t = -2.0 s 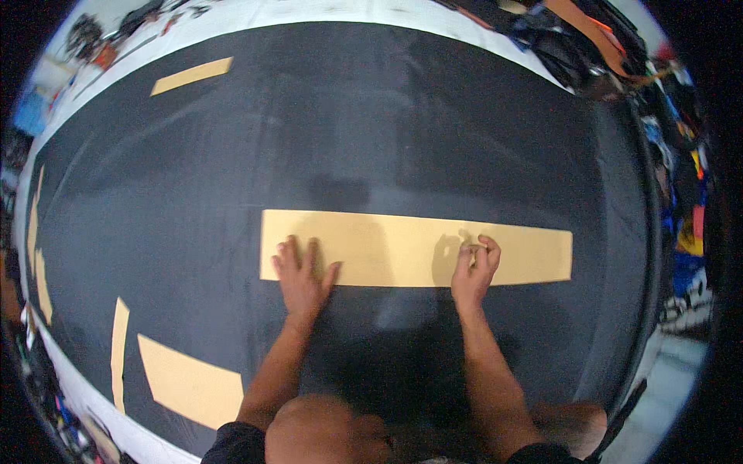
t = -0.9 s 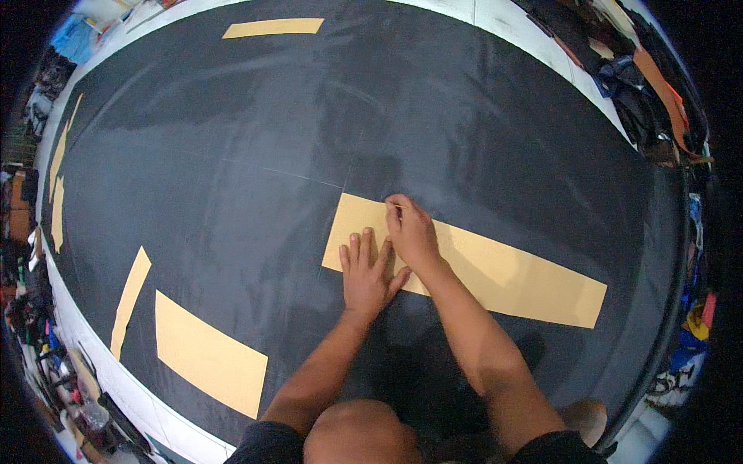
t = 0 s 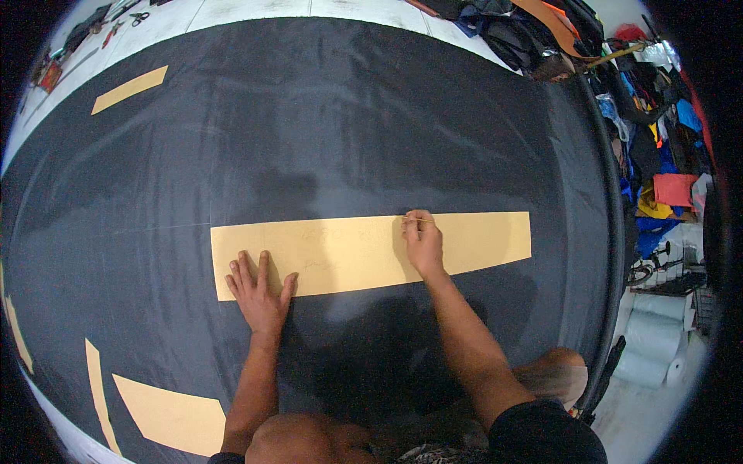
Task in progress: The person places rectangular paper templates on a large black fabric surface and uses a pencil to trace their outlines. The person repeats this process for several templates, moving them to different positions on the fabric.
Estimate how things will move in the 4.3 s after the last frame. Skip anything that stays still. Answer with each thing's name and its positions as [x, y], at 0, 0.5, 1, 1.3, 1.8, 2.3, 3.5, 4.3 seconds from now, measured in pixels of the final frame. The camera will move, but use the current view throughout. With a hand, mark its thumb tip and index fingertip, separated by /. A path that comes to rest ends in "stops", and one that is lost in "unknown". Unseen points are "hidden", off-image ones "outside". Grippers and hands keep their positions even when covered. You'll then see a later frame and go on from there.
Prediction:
long yellow paper template: [378, 251] [378, 251] [383, 277] [384, 277] [336, 217] [179, 284] [102, 343] [110, 356]
wide rectangular yellow paper template: [172, 419] [172, 419] [172, 419] [172, 419] [172, 419] [172, 419] [172, 419] [198, 425]
small pencil: [414, 219] [483, 222] hidden hidden hidden [344, 333] [354, 294] [312, 310]
right hand: [411, 218]/[409, 217] [481, 217]/[473, 214] [431, 251]/[434, 241] [402, 272]/[431, 246] [395, 262]/[395, 241] [331, 345]/[317, 319] [353, 303]/[348, 287] [327, 311]/[323, 295]

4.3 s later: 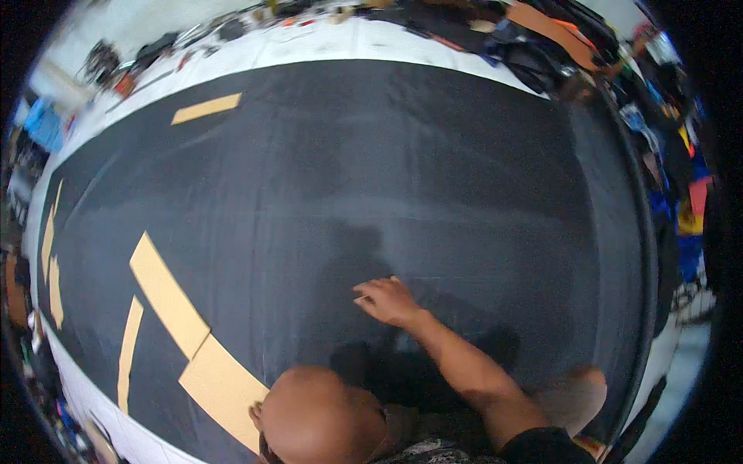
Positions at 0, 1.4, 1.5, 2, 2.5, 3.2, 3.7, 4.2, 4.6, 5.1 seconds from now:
wide rectangular yellow paper template: [226, 392] [394, 192] [387, 187] [358, 179] [358, 180] [372, 164] [352, 155] [339, 159] [344, 154] [347, 159]
small pencil: [359, 299] [425, 240] [420, 233] [388, 225] [390, 222] [356, 228] [398, 208] [387, 212] [390, 211] [389, 217]
left hand: [295, 404]/[273, 394] [337, 300]/[320, 286] [338, 301]/[321, 286] [341, 302]/[322, 287] [338, 303]/[321, 288] [334, 305]/[318, 291] [340, 305]/[323, 290] stops
right hand: [370, 302]/[370, 290] [425, 242]/[429, 223] [418, 236]/[421, 216] [388, 229]/[391, 208] [384, 223]/[398, 206] [354, 229]/[358, 210] [390, 210]/[393, 193] [381, 214]/[383, 197] [382, 211]/[388, 193] [378, 206]/[383, 188]

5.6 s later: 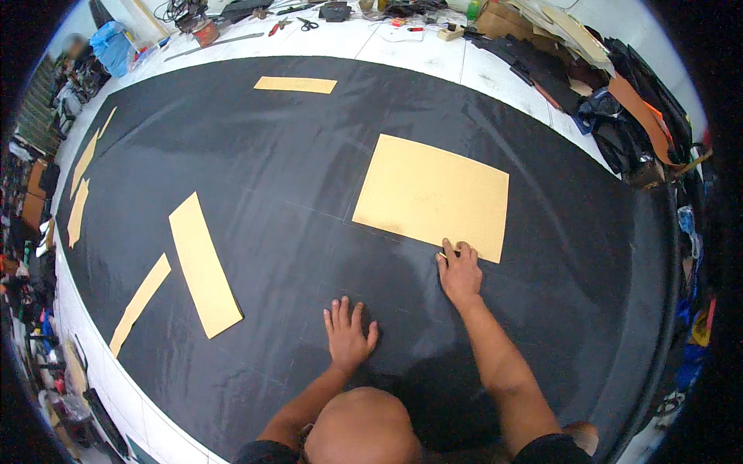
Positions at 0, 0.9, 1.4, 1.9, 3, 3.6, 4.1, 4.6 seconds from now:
wide rectangular yellow paper template: [435, 196] [431, 201] [434, 202] [441, 192] [450, 127] [444, 164] [439, 199] [444, 198]
small pencil: [441, 255] [434, 262] [428, 263] [428, 250] [441, 166] [429, 206] hidden hidden
left hand: [373, 324]/[359, 304] [353, 294]/[339, 278] [349, 229]/[335, 214] [346, 235]/[333, 220] [344, 238]/[330, 223] [338, 232]/[325, 217] [337, 229]/[324, 214] [341, 229]/[329, 215]
right hand: [439, 258]/[447, 241] [433, 266]/[440, 249] [422, 268]/[432, 248] [426, 251]/[435, 235] [438, 167]/[445, 155] [425, 212]/[436, 196] [420, 255]/[434, 242] [524, 324]/[540, 325]

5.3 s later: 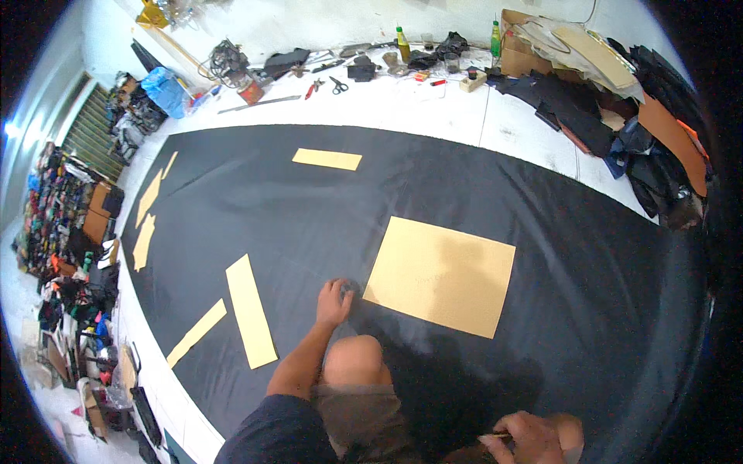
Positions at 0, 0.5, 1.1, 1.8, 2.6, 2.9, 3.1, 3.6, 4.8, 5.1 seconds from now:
small pencil: [500, 435] [496, 396] [558, 336] [593, 288] [523, 331] [525, 329] [526, 331] [527, 330] [523, 329] [521, 332]
left hand: [349, 293]/[343, 282] [316, 322]/[311, 307] [385, 335]/[389, 317] [413, 313]/[416, 299] [413, 313]/[414, 300] [415, 313]/[416, 295] [416, 313]/[416, 296] [417, 314]/[417, 296] [411, 313]/[410, 295] [409, 313]/[410, 296]
right hand: [487, 440]/[496, 426] [494, 402]/[489, 385] [485, 435]/[488, 422] [588, 292]/[600, 300] [500, 335]/[519, 335] [502, 333]/[520, 333] [503, 332]/[521, 332] [505, 333]/[523, 333] [497, 331]/[518, 334] [495, 334]/[516, 337]

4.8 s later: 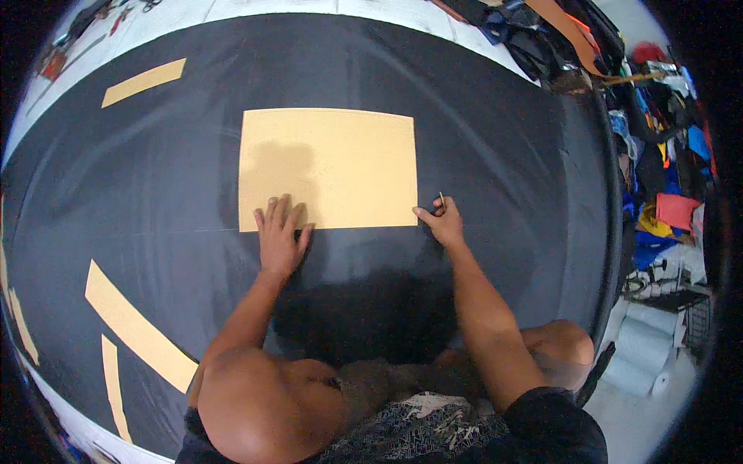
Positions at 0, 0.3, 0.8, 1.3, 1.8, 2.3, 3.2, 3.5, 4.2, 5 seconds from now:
small pencil: [442, 200] [442, 204] [443, 203] [446, 202] [448, 200] [446, 200] [439, 201] [434, 201] [322, 124] [264, 109]
left hand: [310, 227]/[300, 205] [308, 228]/[300, 206] [311, 228]/[302, 206] [316, 227]/[305, 206] [319, 226]/[309, 206] [318, 227]/[307, 206] [307, 227]/[295, 187] [305, 229]/[294, 184] [320, 231]/[306, 184] [317, 220]/[309, 188]
right hand: [416, 211]/[436, 207] [414, 215]/[436, 210] [416, 215]/[437, 209] [420, 212]/[439, 208] [423, 211]/[442, 207] [422, 213]/[441, 208] [410, 217]/[432, 210] [411, 214]/[430, 210] [319, 116]/[317, 121] [261, 108]/[263, 108]

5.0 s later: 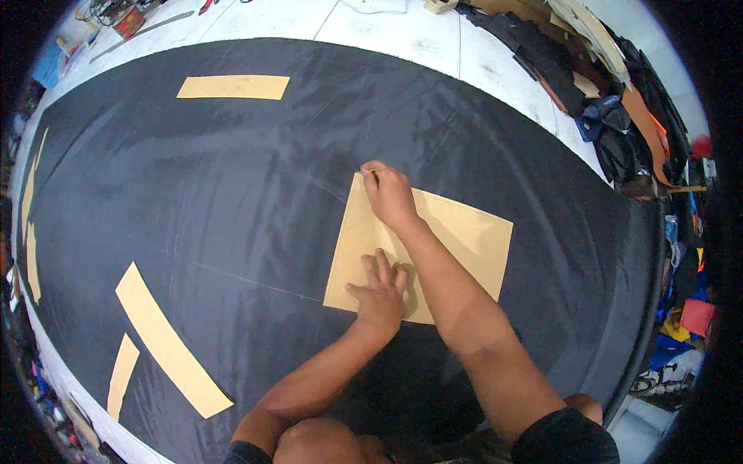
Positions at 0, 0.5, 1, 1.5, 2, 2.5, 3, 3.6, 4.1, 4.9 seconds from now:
small pencil: [370, 172] [402, 181] [470, 204] [508, 219] [522, 222] [521, 225] [510, 245] [501, 296] [492, 329] [492, 320]
left hand: [396, 300]/[395, 266] [393, 300]/[395, 264] [395, 312]/[399, 259] [392, 314]/[398, 258] [391, 315]/[395, 257] [389, 315]/[394, 256] [388, 314]/[394, 256] [386, 312]/[395, 254] [383, 311]/[393, 253] [382, 309]/[391, 249]
right hand: [368, 170]/[368, 168] [399, 181]/[397, 179] [463, 201]/[460, 199] [499, 215]/[497, 213] [511, 218]/[507, 219] [516, 219]/[511, 221] [509, 239]/[509, 238] [499, 291]/[500, 286] [488, 325]/[490, 318] [489, 320]/[491, 312]

